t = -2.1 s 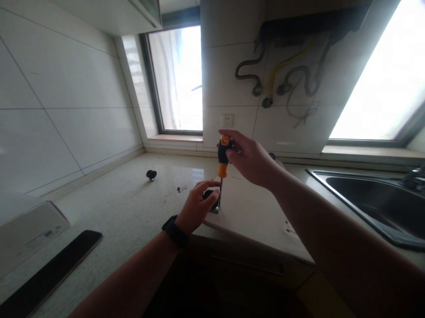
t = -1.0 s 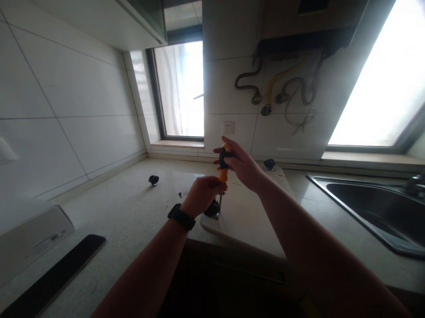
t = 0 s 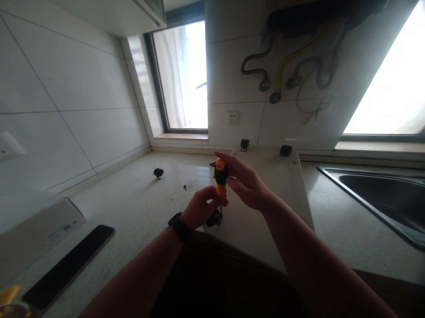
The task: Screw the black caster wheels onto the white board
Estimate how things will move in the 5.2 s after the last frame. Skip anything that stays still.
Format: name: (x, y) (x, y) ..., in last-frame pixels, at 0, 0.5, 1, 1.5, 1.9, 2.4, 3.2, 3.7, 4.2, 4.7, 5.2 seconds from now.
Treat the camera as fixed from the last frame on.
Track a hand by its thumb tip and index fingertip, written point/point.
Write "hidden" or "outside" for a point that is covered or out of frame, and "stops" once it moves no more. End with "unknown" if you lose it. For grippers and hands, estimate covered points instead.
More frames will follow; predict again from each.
orange and black screwdriver: (221, 186) (218, 190) (215, 186) (217, 185) (214, 184) (214, 184) (214, 185) (214, 185) (214, 180) stops
left hand: (226, 198)/(225, 198) (223, 202)/(219, 203) (223, 202)/(223, 201) (223, 199)/(226, 201) (222, 200)/(220, 196) (222, 200)/(221, 198) (219, 201)/(219, 200) (205, 189)/(203, 172) (220, 182)/(210, 169) (222, 186)/(213, 169) (222, 187)/(216, 169)
right hand: (225, 179)/(215, 154) (217, 189)/(213, 171) (210, 193)/(210, 167) (221, 191)/(212, 160) (210, 193)/(213, 167) (211, 190)/(211, 165) (205, 196)/(216, 175) (211, 193)/(207, 172) (213, 194)/(212, 181) (214, 200)/(211, 199) (214, 203)/(217, 198)

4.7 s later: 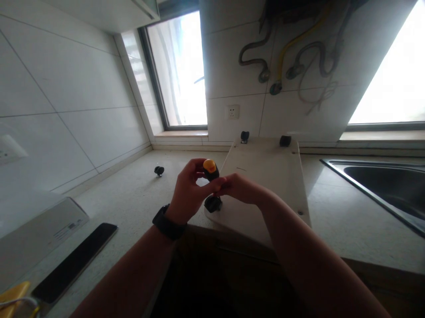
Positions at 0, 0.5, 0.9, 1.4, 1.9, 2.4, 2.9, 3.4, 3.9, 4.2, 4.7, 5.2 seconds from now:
orange and black screwdriver: (212, 176) (213, 176) (216, 177) (216, 177) (220, 171) (228, 162) (235, 161) (235, 161) (239, 161) stops
black caster wheel: (212, 203) (212, 203) (212, 203) (213, 203) (214, 195) (220, 194) (224, 195) (226, 198) stops
left hand: (221, 180)/(210, 164) (221, 182)/(213, 164) (222, 183)/(220, 162) (215, 213)/(218, 191) (211, 203)/(214, 185) (212, 203)/(220, 188) (223, 207)/(224, 189) (240, 175)/(238, 166) (242, 176)/(243, 170) (241, 174)/(243, 169) (242, 175)/(240, 170) (245, 177)/(242, 168)
right hand: (214, 195)/(211, 195) (214, 198)/(217, 194) (213, 200)/(219, 193) (214, 196)/(214, 191) (216, 189)/(219, 184) (222, 185)/(226, 179) (228, 188)/(231, 182) (227, 183)/(230, 182) (253, 140)/(236, 111) (241, 145)/(229, 135) (228, 140)/(229, 133) (222, 144)/(240, 137)

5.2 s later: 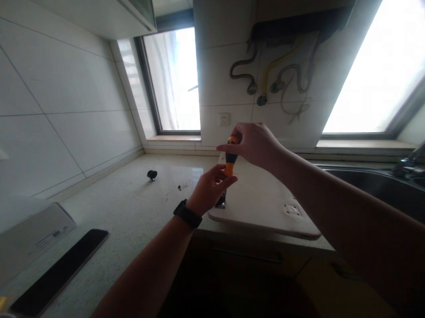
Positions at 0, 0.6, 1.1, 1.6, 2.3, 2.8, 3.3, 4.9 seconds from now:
orange and black screwdriver: (230, 165) (231, 165) (229, 163) (229, 165) (229, 165) (234, 152) (289, 167) hidden
white board: (260, 197) (260, 197) (260, 197) (260, 197) (260, 197) (248, 185) (253, 183) (256, 171)
left hand: (236, 178)/(233, 171) (237, 179)/(231, 168) (233, 175)/(230, 171) (234, 178)/(230, 173) (233, 178)/(230, 173) (209, 169)/(217, 169) (214, 213)/(207, 193) (182, 187)/(180, 190)
right hand: (216, 149)/(231, 143) (219, 148)/(234, 144) (231, 150)/(222, 139) (229, 150)/(220, 141) (223, 154)/(227, 142) (229, 142)/(235, 129) (311, 163)/(308, 168) unknown

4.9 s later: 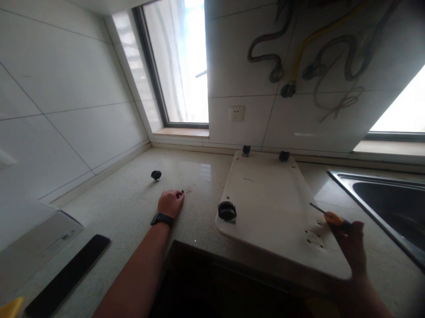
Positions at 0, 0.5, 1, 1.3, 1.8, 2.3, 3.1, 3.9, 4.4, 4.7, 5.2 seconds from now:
orange and black screwdriver: hidden hidden hidden (337, 245) (304, 245) (306, 241) (310, 234) (282, 219) (257, 209) (245, 200) (241, 191)
small screw: hidden hidden (209, 215) (219, 225) (233, 236) (235, 233) (236, 219) (232, 226) (231, 230) hidden hidden
left hand: (184, 194)/(183, 196) (191, 194)/(192, 193) (206, 208)/(207, 205) (218, 222)/(218, 221) (228, 233)/(229, 231) (234, 232)/(234, 230) (224, 218)/(228, 218) (220, 215)/(226, 215) (221, 216)/(227, 216) (225, 215)/(230, 210) (242, 213)/(236, 209)

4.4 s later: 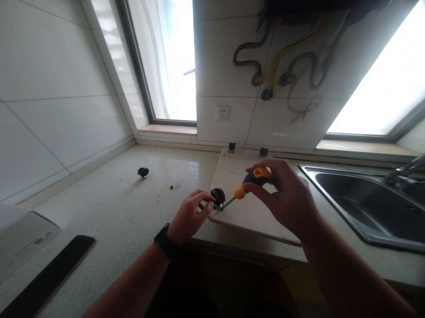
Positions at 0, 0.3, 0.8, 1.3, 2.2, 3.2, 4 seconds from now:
orange and black screwdriver: (242, 190) (232, 183) (228, 179) (231, 178) (228, 177) (224, 179) (226, 179)
left hand: (211, 203)/(216, 203) (214, 202)/(219, 197) (229, 198)/(224, 195) (230, 195)/(227, 193) (229, 194)/(225, 192) (226, 193)/(226, 192) (230, 195)/(225, 195)
right hand: (244, 186)/(254, 169) (220, 183)/(232, 166) (211, 169)/(229, 161) (222, 169)/(231, 157) (219, 166)/(232, 158) (233, 166)/(220, 149) (225, 169)/(224, 151)

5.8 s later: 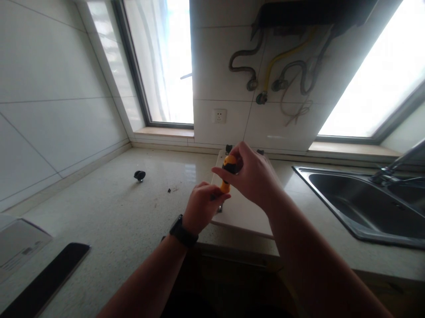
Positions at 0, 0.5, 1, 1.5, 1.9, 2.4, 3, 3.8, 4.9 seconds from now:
orange and black screwdriver: (226, 182) (228, 181) (225, 182) (225, 182) (228, 182) (226, 181) (229, 183) (227, 182) (278, 175)
left hand: (229, 197)/(224, 198) (229, 196)/(229, 194) (228, 195)/(230, 193) (229, 197)/(229, 194) (230, 198)/(225, 196) (229, 196)/(225, 197) (229, 197)/(229, 197) (227, 197)/(226, 197) (224, 200)/(219, 187)
right hand: (217, 170)/(229, 160) (218, 167)/(236, 160) (226, 170)/(221, 156) (225, 169)/(221, 156) (219, 170)/(237, 161) (224, 170)/(223, 157) (226, 172)/(221, 162) (225, 176)/(221, 161) (296, 153)/(298, 149)

